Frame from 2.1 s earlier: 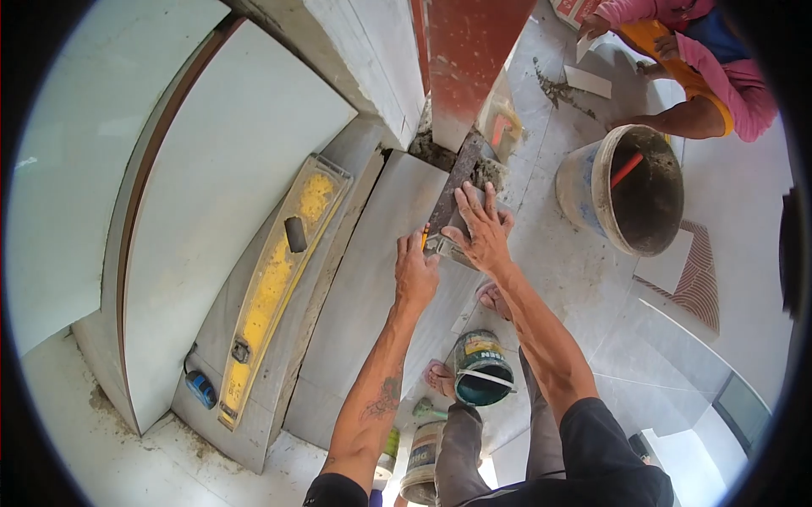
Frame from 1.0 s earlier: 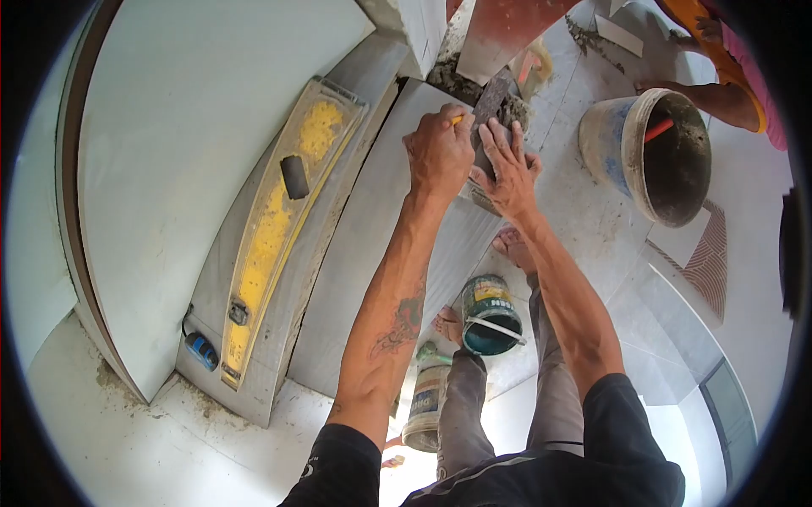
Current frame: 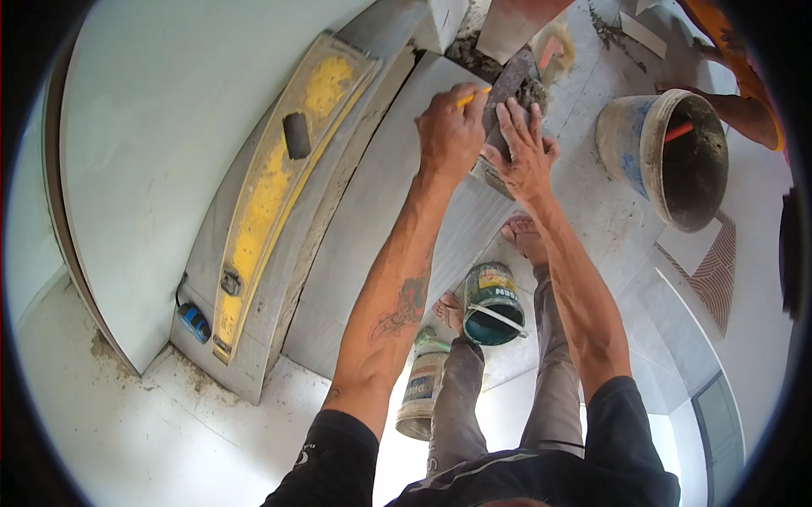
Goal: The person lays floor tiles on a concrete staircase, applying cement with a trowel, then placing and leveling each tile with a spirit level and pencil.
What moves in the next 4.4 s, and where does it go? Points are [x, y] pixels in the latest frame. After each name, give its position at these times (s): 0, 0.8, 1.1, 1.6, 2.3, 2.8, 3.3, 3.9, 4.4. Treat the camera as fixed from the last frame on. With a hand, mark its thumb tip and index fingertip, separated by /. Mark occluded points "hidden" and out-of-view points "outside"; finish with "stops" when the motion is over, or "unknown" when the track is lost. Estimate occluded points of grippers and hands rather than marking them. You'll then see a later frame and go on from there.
metal try square: [495, 108] [480, 157] [387, 234] [428, 132] [436, 120] [438, 120] [439, 119] [434, 124] [431, 175]
yellow pencil: [468, 99] [432, 256] [354, 308] [386, 183] [393, 167] [407, 160] [404, 161] [405, 161] [408, 177]
left hand: [480, 92]/[478, 89] [451, 261]/[437, 245] [385, 300]/[365, 284] [416, 180]/[399, 164] [422, 167]/[403, 152] [422, 170]/[403, 152] [428, 174]/[407, 161] [423, 175]/[403, 150] [423, 178]/[405, 148]
right hand: [480, 149]/[502, 107] [478, 242]/[489, 213] [410, 325]/[410, 298] [431, 209]/[440, 182] [437, 196]/[447, 170] stops

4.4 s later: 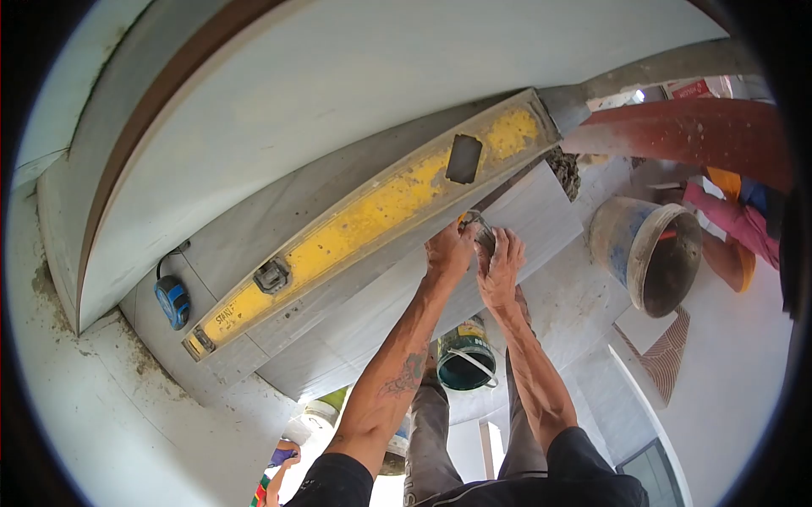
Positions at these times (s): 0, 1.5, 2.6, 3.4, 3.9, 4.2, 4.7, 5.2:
metal try square: [482, 227] [517, 181] [532, 160] [536, 159] [512, 178] [523, 173] [544, 165] [521, 198]
yellow pencil: [462, 222] [454, 201] [514, 162] [521, 160] [467, 196] [475, 184] [516, 151] [382, 286]
left hand: [474, 227]/[469, 195] [478, 192]/[475, 191] [532, 156]/[530, 152] [536, 154]/[535, 147] [484, 194]/[482, 190] [498, 180]/[495, 177] [538, 150]/[533, 147] [407, 286]/[399, 270]

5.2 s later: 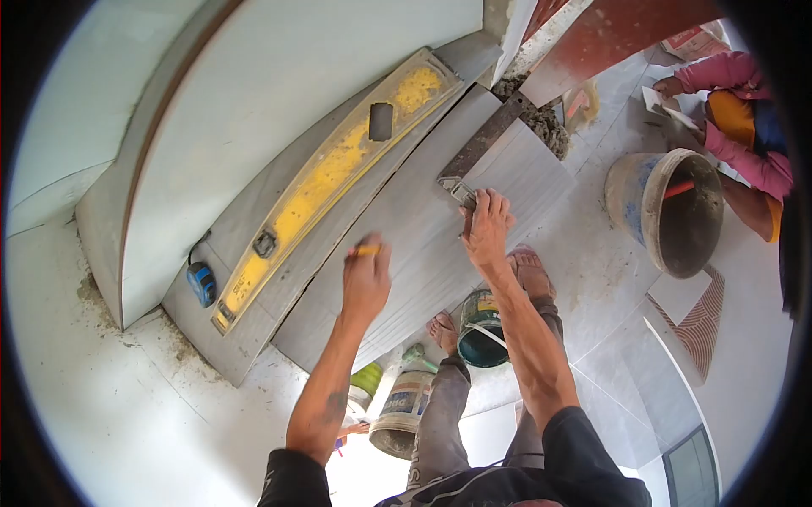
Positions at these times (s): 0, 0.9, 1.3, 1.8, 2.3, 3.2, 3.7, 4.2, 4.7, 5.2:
metal try square: [472, 151] [454, 454] outside hidden hidden hidden hidden hidden hidden hidden
yellow pencil: [365, 251] [435, 489] outside hidden hidden outside outside outside [517, 504] outside
left hand: [387, 249]/[382, 237] [462, 488]/[465, 492] outside unknown
right hand: [467, 210]/[479, 189] [503, 500]/[496, 483] unknown

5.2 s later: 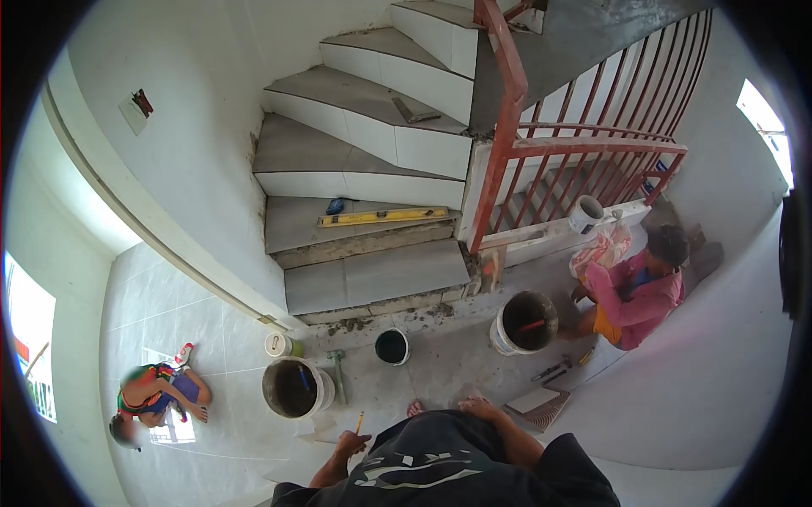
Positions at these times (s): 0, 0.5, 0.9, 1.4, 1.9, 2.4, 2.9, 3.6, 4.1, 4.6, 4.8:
yellow pencil: [359, 425] [376, 411] [374, 390] [418, 327] [384, 209] [359, 153] stops
left hand: [371, 438]/[363, 446] [382, 427]/[378, 432] [385, 407]/[381, 408] [432, 323]/[429, 331] [393, 203]/[390, 209] [368, 152]/[364, 155] [380, 159]/[377, 163] [400, 180]/[403, 171] [398, 170]/[399, 162] [462, 187]/[462, 181] [458, 199]/[456, 197]
right hand: [462, 411]/[460, 410] [456, 405]/[450, 405] [465, 372]/[459, 370] [520, 114]/[538, 102] [501, 81]/[511, 73] [509, 89]/[525, 83] [525, 95]/[540, 90] [507, 86]/[520, 82] [508, 86]/[527, 82] [502, 85]/[517, 77] [496, 82]/[510, 74]

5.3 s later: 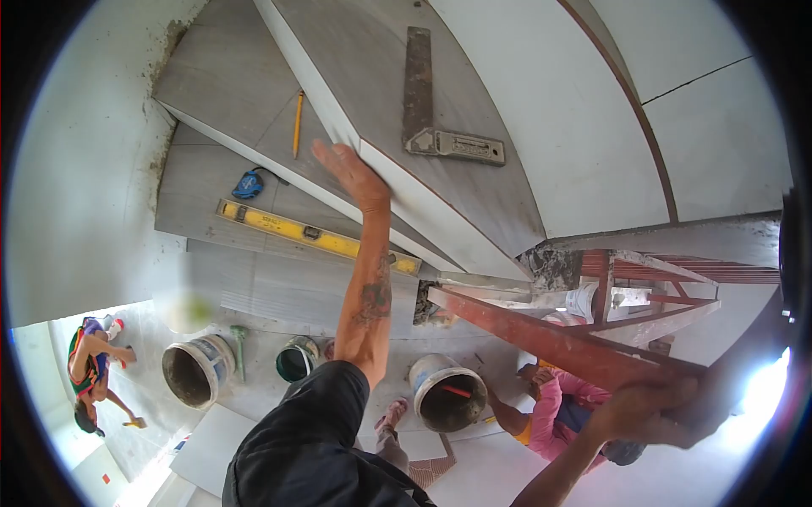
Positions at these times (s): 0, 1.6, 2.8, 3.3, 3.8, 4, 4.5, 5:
left hand: [330, 149]/[314, 144] [385, 194]/[359, 178] unknown
right hand: [698, 368]/[724, 401] [675, 401]/[707, 396] [675, 405]/[700, 389] [679, 417]/[699, 396] [681, 411]/[700, 386] [676, 410]/[696, 385] [672, 403]/[692, 378] [691, 372]/[700, 375]

